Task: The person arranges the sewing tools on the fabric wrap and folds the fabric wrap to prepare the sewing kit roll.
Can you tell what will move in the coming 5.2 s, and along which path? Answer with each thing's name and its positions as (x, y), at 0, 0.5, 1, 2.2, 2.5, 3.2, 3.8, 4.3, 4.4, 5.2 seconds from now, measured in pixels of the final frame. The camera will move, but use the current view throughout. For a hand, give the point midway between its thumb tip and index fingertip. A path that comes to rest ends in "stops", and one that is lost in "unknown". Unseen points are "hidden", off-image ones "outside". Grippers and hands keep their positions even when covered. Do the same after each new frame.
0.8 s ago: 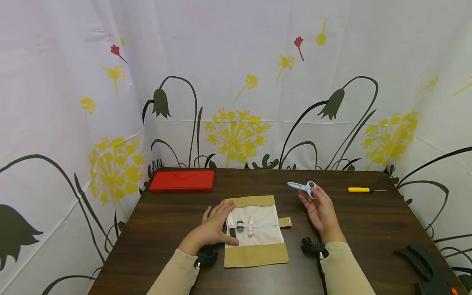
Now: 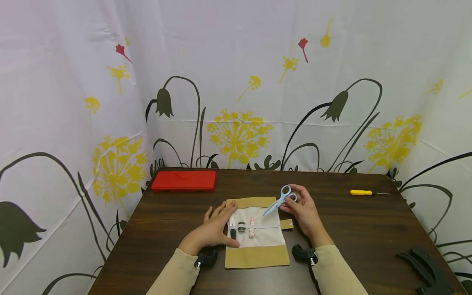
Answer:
light blue scissors: (280, 202) (273, 210) (273, 212) (264, 224) (262, 227) (262, 229) (261, 229) (253, 199) stops
tan fabric wrap: (256, 232) (256, 232) (256, 232) (256, 232) (256, 232) (256, 232) (256, 234) (258, 236) (258, 236) (258, 220)
left hand: (230, 222) (229, 222) (227, 221) (228, 224) (228, 223) (228, 222) (225, 210) (225, 211) (225, 211) (221, 207)
right hand: (277, 191) (269, 197) (267, 198) (259, 208) (258, 211) (258, 212) (257, 215) (279, 194) (281, 196) (281, 199)

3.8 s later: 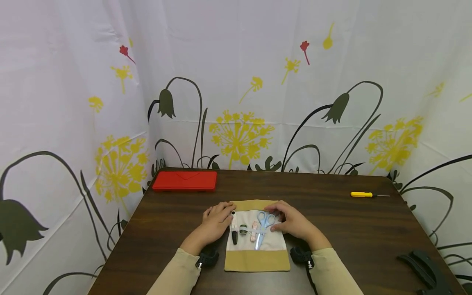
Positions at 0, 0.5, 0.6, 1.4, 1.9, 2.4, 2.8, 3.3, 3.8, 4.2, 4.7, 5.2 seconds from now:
light blue scissors: (263, 229) (254, 199) (254, 199) (254, 199) (254, 199) (254, 199) (254, 199) (254, 199) (254, 199) (254, 199) (254, 199) hidden
tan fabric wrap: (257, 234) (259, 237) (259, 237) (259, 221) (256, 213) (255, 207) (254, 207) (255, 207) (256, 205) (255, 204) (256, 205) (254, 215)
right hand: (258, 216) (280, 195) (282, 197) (282, 200) (268, 210) (268, 216) (263, 225) (263, 225) (264, 224) (267, 209) (267, 214) (267, 214)

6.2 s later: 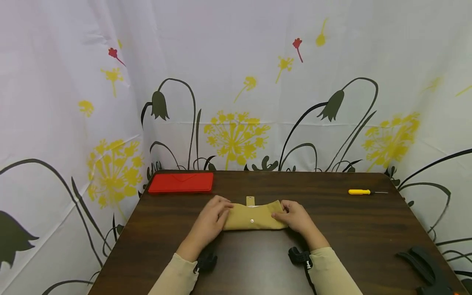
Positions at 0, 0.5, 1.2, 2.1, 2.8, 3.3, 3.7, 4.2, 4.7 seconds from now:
left hand: (223, 208) (238, 220) (239, 218) (239, 221) (240, 222) (241, 226) stops
right hand: (268, 214) (267, 213) (262, 193) (246, 204) (240, 211) (244, 210) (247, 208) (244, 221) (246, 211)

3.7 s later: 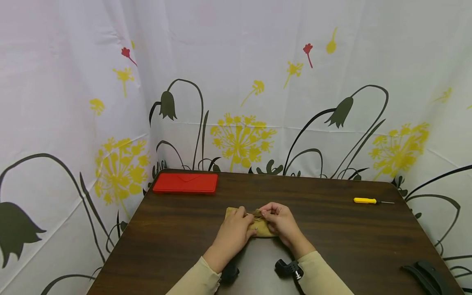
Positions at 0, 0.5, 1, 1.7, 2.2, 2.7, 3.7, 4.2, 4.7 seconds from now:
tan fabric wrap: (257, 224) (254, 225) (256, 224) (254, 222) (254, 222) (253, 221) (252, 220) (253, 214) (262, 204)
left hand: (246, 227) (242, 226) (245, 228) (247, 227) (244, 223) (243, 224) (242, 223) (235, 220) (238, 215)
right hand: (251, 211) (247, 224) (249, 214) (246, 215) (247, 217) (245, 221) (244, 223) (250, 217) (262, 210)

